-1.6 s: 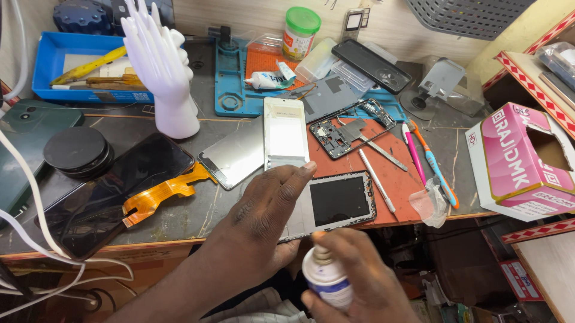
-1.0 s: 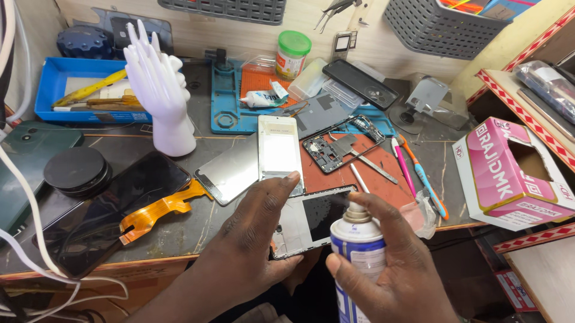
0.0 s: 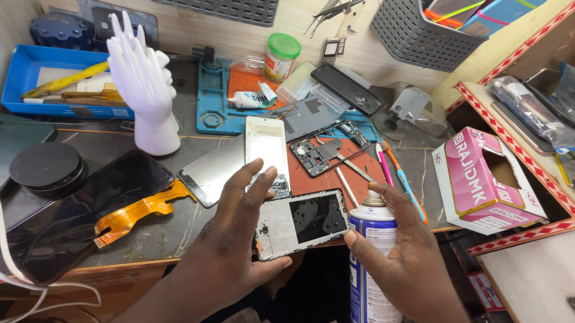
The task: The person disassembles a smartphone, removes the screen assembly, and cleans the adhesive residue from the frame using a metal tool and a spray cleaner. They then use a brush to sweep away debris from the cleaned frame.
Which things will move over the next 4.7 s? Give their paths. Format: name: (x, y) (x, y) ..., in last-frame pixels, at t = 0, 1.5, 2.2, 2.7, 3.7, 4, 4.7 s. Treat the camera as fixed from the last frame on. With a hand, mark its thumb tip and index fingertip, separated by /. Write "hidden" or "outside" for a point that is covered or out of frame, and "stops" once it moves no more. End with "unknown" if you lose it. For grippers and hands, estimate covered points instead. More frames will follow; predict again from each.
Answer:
blue and white spray can: (374, 269) (371, 293) (336, 291) (487, 135) (471, 129) stops
silver craft knife: (347, 188) (347, 188) (347, 188) (347, 188) (361, 186) (372, 187) (397, 166)
right hand: (351, 237)/(373, 190) (352, 288)/(367, 236) (317, 305)/(328, 223) (480, 121)/outside (356, 204)/(367, 197) (372, 200)/(374, 182) (388, 183)/(389, 184)

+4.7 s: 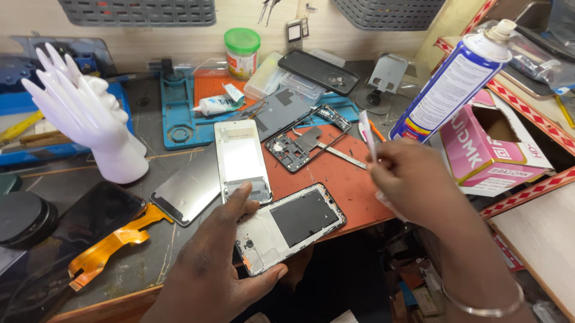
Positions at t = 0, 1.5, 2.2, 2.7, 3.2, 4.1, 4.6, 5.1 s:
silver craft knife: (372, 148) (378, 227) (371, 229) (383, 221) (385, 217) (384, 191) (452, 209) (431, 192)
left hand: (279, 272)/(242, 182) (282, 271)/(249, 186) (283, 271)/(250, 188) (281, 271)/(249, 198) (283, 270)/(251, 196) stops
right hand: (371, 165)/(373, 166) (345, 206)/(355, 208) (340, 206)/(349, 207) (352, 201)/(357, 198) (354, 195)/(356, 191) (367, 186)/(372, 172) (441, 178)/(427, 167) (410, 176)/(411, 168)

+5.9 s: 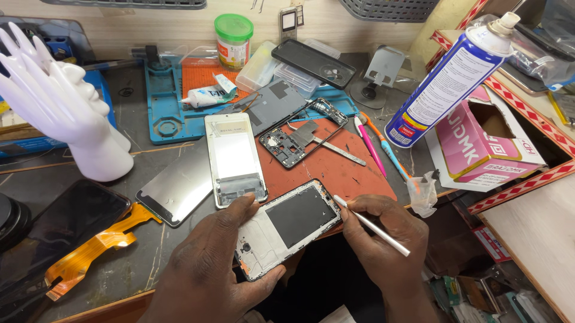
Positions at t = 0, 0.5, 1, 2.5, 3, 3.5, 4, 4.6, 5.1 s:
silver craft knife: (371, 225) (363, 227) (356, 218) (378, 217) (378, 213) (370, 211) (369, 208) (377, 232) (375, 253)
left hand: (277, 274)/(248, 197) (275, 274)/(246, 196) (276, 272)/(249, 199) (260, 276)/(250, 210) (261, 277)/(250, 209) (262, 276)/(251, 210) (258, 275)/(248, 210) (262, 278)/(247, 209) (266, 281)/(252, 210)
right hand: (346, 209)/(352, 203) (340, 212)/(347, 204) (335, 206)/(342, 198) (353, 218)/(354, 207) (352, 219)/(355, 209) (349, 219)/(352, 208) (342, 215)/(344, 204) (350, 225)/(356, 219) (348, 232)/(356, 226)

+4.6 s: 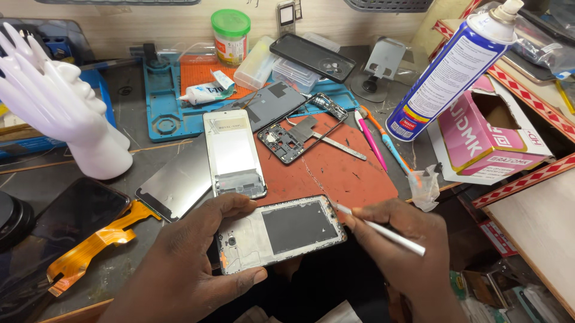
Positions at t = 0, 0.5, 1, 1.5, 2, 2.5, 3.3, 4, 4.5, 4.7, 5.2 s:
silver craft knife: (379, 229) (377, 250) (366, 232) (370, 240) (372, 233) (390, 231) (370, 224) (364, 239) (357, 245) (363, 253) (354, 244)
right hand: (352, 222)/(358, 215) (349, 229)/(358, 223) (343, 217)/(351, 211) (343, 220)/(351, 213) (345, 217)/(354, 211) (357, 216)/(364, 209) (342, 209)/(350, 205) (342, 221)/(345, 211) (339, 227)/(339, 211) (343, 235)/(341, 218) (338, 225)/(338, 209)

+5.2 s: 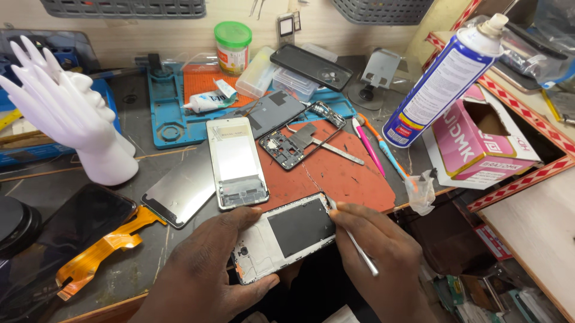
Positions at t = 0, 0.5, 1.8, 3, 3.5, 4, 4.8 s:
silver craft knife: (355, 243) (380, 224) (389, 201) (383, 240) (382, 240) (367, 229) (348, 231)
left hand: (270, 281)/(255, 212) (269, 284)/(254, 215) (266, 276)/(253, 215) (258, 284)/(255, 212) stops
right hand: (339, 225)/(339, 210) (352, 202)/(356, 190) (371, 183)/(369, 169) (361, 231)/(368, 223) (359, 231)/(366, 223) (346, 226)/(354, 219) (334, 234)/(338, 222)

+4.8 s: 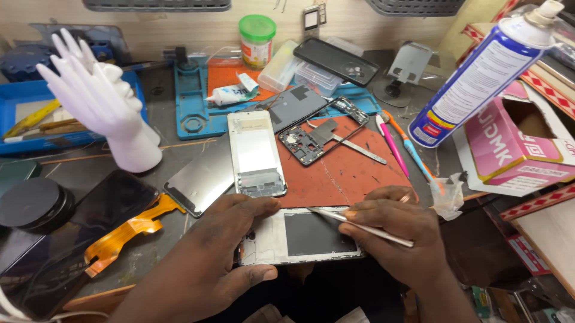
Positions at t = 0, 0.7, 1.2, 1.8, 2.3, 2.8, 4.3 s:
silver craft knife: (367, 228) (366, 212) (358, 211) (359, 217) (373, 217) (373, 209) (357, 209)
left hand: (275, 276)/(276, 209) (273, 277)/(269, 187) (275, 275)/(263, 177) (275, 278)/(260, 178) (274, 278)/(259, 180) (276, 277)/(257, 178) (276, 280)/(252, 176)
right hand: (352, 230)/(357, 218) (349, 222)/(355, 210) (347, 221)/(353, 209) (346, 225)/(350, 212) (352, 222)/(356, 209) (353, 219)/(359, 207) (331, 213)/(339, 202)

